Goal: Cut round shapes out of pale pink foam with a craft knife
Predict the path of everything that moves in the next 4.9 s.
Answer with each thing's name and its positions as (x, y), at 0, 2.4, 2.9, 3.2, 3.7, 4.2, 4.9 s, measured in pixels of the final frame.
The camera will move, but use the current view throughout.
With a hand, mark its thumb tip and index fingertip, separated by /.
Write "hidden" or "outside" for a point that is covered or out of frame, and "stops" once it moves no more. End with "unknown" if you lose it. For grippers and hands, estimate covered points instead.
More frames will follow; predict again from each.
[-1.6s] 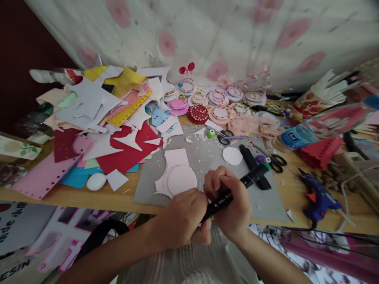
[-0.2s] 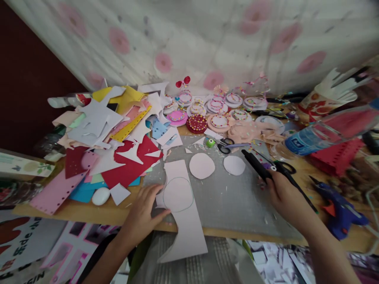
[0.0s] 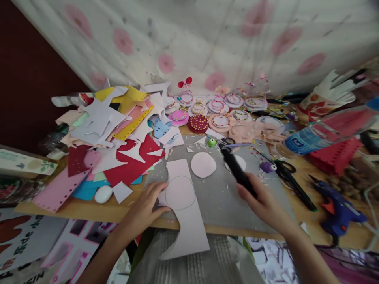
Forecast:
black craft knife: (238, 171) (208, 165) (223, 151) (238, 141) (253, 184) (237, 189) (212, 185)
pale pink foam sheet with a drawn circle: (182, 202) hidden (159, 184) (172, 202) (183, 209) (185, 194) (183, 191)
right hand: (238, 185)/(236, 182) (221, 166)/(207, 162) (230, 158)/(224, 148) (237, 154)/(236, 150) (254, 192)/(251, 168) (242, 197)/(230, 177) (226, 193)/(209, 179)

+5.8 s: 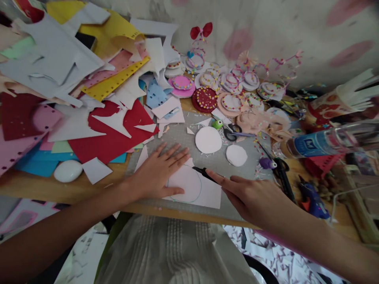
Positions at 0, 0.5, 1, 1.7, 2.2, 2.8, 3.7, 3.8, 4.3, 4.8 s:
black craft knife: (213, 177) (218, 185) (217, 196) (221, 217) (268, 209) (219, 213) (212, 210) (211, 210) (223, 215) (229, 215)
pale pink foam sheet with a drawn circle: (184, 185) (185, 184) (184, 184) (195, 182) (203, 181) stops
right hand: (229, 188)/(208, 170) (231, 195)/(213, 176) (227, 206)/(212, 180) (229, 228)/(218, 197) (265, 219)/(263, 186) (228, 223)/(213, 190) (225, 229)/(209, 195) (227, 231)/(210, 197) (248, 242)/(217, 205) (263, 243)/(221, 210)

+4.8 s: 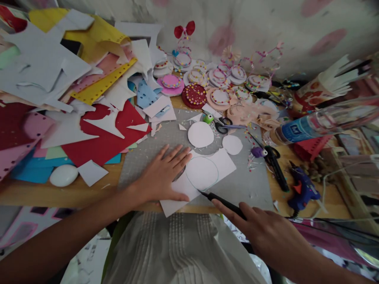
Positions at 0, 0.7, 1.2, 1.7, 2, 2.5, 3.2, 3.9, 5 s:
black craft knife: (224, 204) (230, 189) (232, 181) (235, 178) (237, 175) (256, 178) (205, 205) (205, 199) (232, 204)
right hand: (258, 226)/(216, 199) (254, 196)/(220, 190) (253, 180)/(220, 184) (256, 178)/(227, 181) (254, 174)/(230, 178) (261, 190)/(245, 164) (209, 215)/(200, 185) (218, 221)/(202, 190) (264, 221)/(224, 198)

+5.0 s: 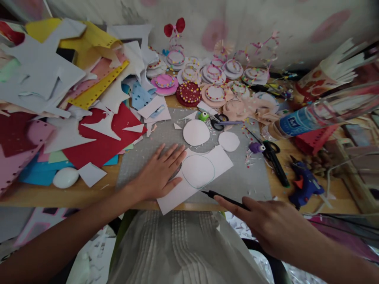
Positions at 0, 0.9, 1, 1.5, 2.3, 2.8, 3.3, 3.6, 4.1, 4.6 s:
black craft knife: (226, 200) (200, 201) (198, 201) (197, 199) (236, 205) (199, 198) (197, 194) (199, 195) (229, 200) (233, 159)
pale pink foam sheet with a drawn circle: (194, 175) (195, 179) (195, 179) (195, 179) (193, 175) (197, 171) (197, 170) (197, 172) (196, 174) (186, 168)
left hand: (182, 177)/(186, 153) (187, 203)/(181, 161) (188, 204)/(181, 161) (187, 202)/(181, 161) (189, 197)/(178, 159) (197, 202)/(178, 159) (198, 201)/(178, 159) unknown
right hand: (259, 216)/(218, 195) (212, 212)/(200, 186) (211, 211)/(199, 185) (211, 215)/(196, 190) (248, 217)/(227, 189) (213, 208)/(198, 181) (209, 207)/(196, 180) (214, 211)/(199, 185) (243, 213)/(223, 186) (236, 170)/(229, 152)

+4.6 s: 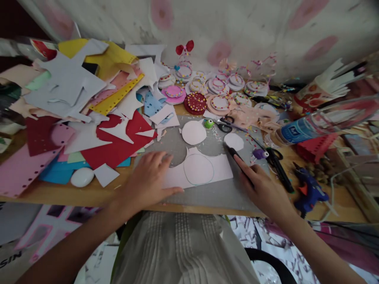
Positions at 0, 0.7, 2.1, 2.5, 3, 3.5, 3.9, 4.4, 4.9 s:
black craft knife: (240, 163) (242, 160) (242, 160) (242, 160) (242, 160) (235, 156) (241, 175) (227, 169) (224, 166)
pale pink foam sheet with a drawn circle: (195, 170) (213, 223) (211, 195) (195, 218) (198, 217) (197, 188) (202, 186) stops
pale pink foam offcut with pointed corners: hidden hidden (157, 159) (150, 161) stops
left hand: (179, 185)/(173, 157) (177, 217)/(186, 192) (179, 186)/(168, 146) (194, 192)/(191, 198) (190, 193)/(188, 199) (198, 173)/(193, 166) (201, 199)/(208, 176) unknown
right hand: (242, 174)/(235, 157) (204, 179)/(217, 193) (235, 161)/(230, 173) (216, 178)/(221, 203) (213, 173)/(217, 203) (235, 162)/(240, 157) (243, 181)/(238, 163) (239, 183)/(226, 166) (241, 183)/(224, 166)

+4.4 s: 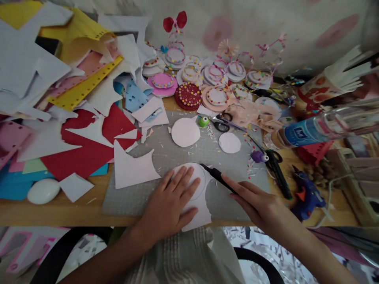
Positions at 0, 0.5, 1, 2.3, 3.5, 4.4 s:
black craft knife: (223, 181) (219, 177) (221, 184) hidden (214, 184) (213, 182)
pale pink foam sheet with a drawn circle: (194, 197) (195, 195) hidden (199, 191) (199, 196) (200, 196)
right hand: (235, 196)/(221, 175) (237, 196)/(219, 176) (242, 206)/(218, 180) unknown

